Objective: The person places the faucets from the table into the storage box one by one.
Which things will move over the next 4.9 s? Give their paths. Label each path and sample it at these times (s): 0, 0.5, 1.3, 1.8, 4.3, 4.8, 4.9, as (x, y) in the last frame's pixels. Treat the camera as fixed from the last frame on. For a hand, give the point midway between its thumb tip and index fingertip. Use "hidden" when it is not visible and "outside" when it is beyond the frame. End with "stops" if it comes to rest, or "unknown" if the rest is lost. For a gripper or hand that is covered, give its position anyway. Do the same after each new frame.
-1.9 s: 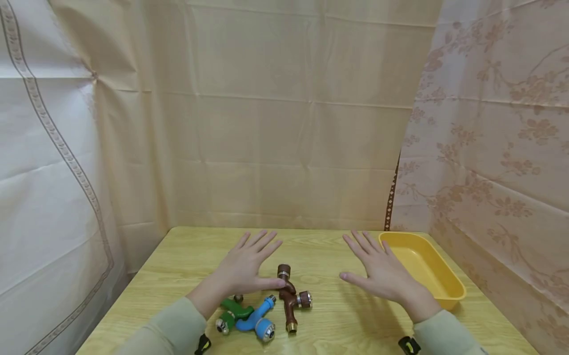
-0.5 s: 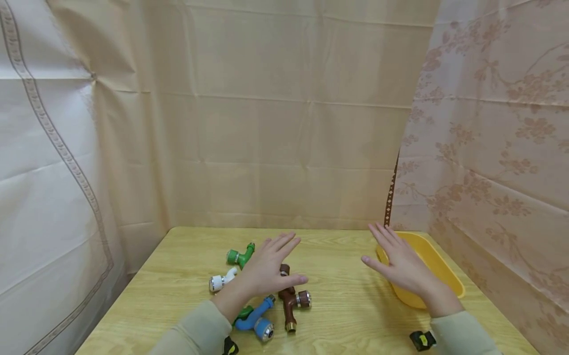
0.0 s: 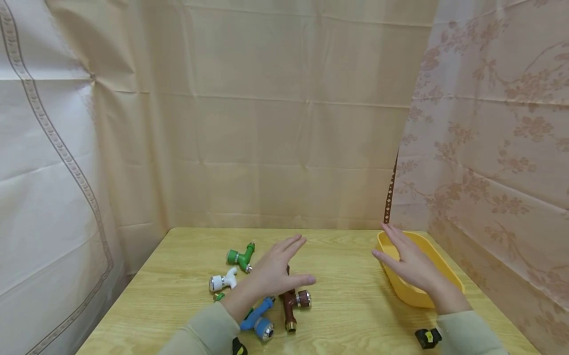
yellow plastic storage box: (421, 268) (421, 268) (421, 268) (421, 268) hidden (408, 272) (406, 271)
left hand: (312, 256) (318, 257) (326, 256) (328, 256) (338, 263) (332, 261) (330, 260)
right hand: (379, 236) (390, 234) (410, 234) (425, 240) unknown

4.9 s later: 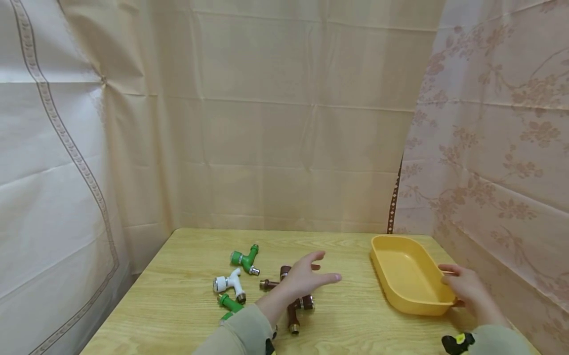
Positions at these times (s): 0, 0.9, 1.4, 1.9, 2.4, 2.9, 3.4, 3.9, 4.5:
yellow plastic storage box: (411, 274) (392, 276) (382, 277) (373, 278) (365, 278) (355, 281) (349, 283) stops
left hand: (334, 262) (323, 262) (317, 261) (309, 262) (300, 262) (290, 262) (281, 263) (276, 263) (265, 252)
right hand: (441, 273) (423, 273) (412, 273) (403, 274) (393, 275) (385, 277) (378, 279) (374, 279) (373, 275)

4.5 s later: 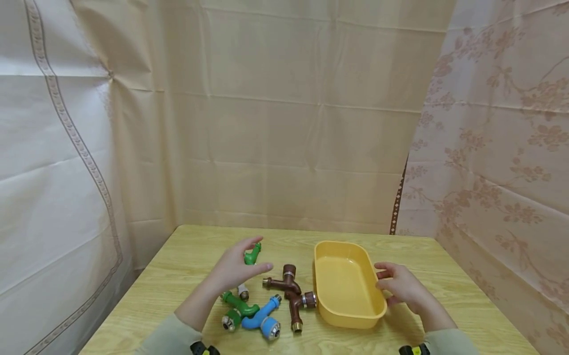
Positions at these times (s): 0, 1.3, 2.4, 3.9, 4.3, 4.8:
white faucet: (241, 289) (241, 289) (241, 289) (243, 272) stops
left hand: (269, 250) (240, 256) (234, 274) (231, 282) stops

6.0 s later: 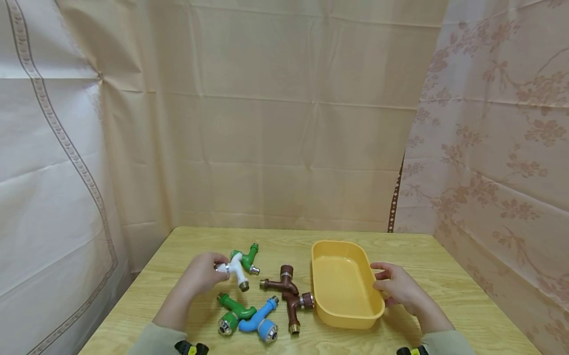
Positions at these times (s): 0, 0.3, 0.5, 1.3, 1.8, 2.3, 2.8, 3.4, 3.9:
white faucet: (234, 267) (232, 262) (233, 262) (236, 260) (242, 256) (251, 253) (261, 250) (276, 248) (289, 250)
left hand: (230, 271) (228, 267) (229, 267) (233, 264) (239, 261) (249, 257) (259, 254) (274, 252) (286, 254)

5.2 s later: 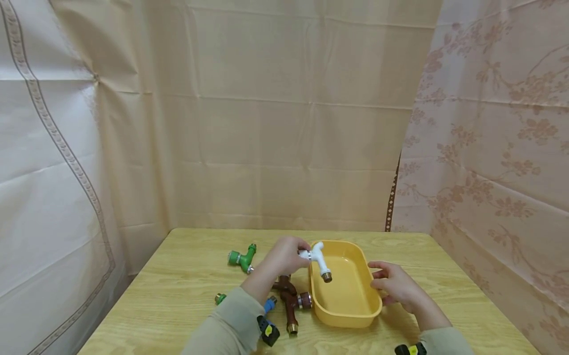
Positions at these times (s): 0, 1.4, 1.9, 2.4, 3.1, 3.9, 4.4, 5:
white faucet: hidden (346, 274) (352, 281) (353, 286) (356, 296) (350, 294) stops

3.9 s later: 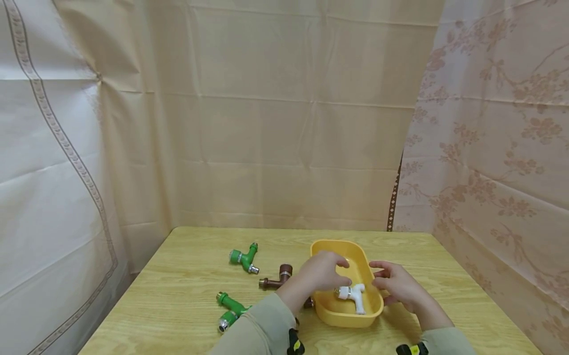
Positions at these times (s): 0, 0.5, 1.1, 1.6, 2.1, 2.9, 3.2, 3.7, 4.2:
left hand: (351, 276) (341, 270) (324, 265) (307, 263) (292, 266) (270, 279) (264, 281) (255, 286) (247, 289)

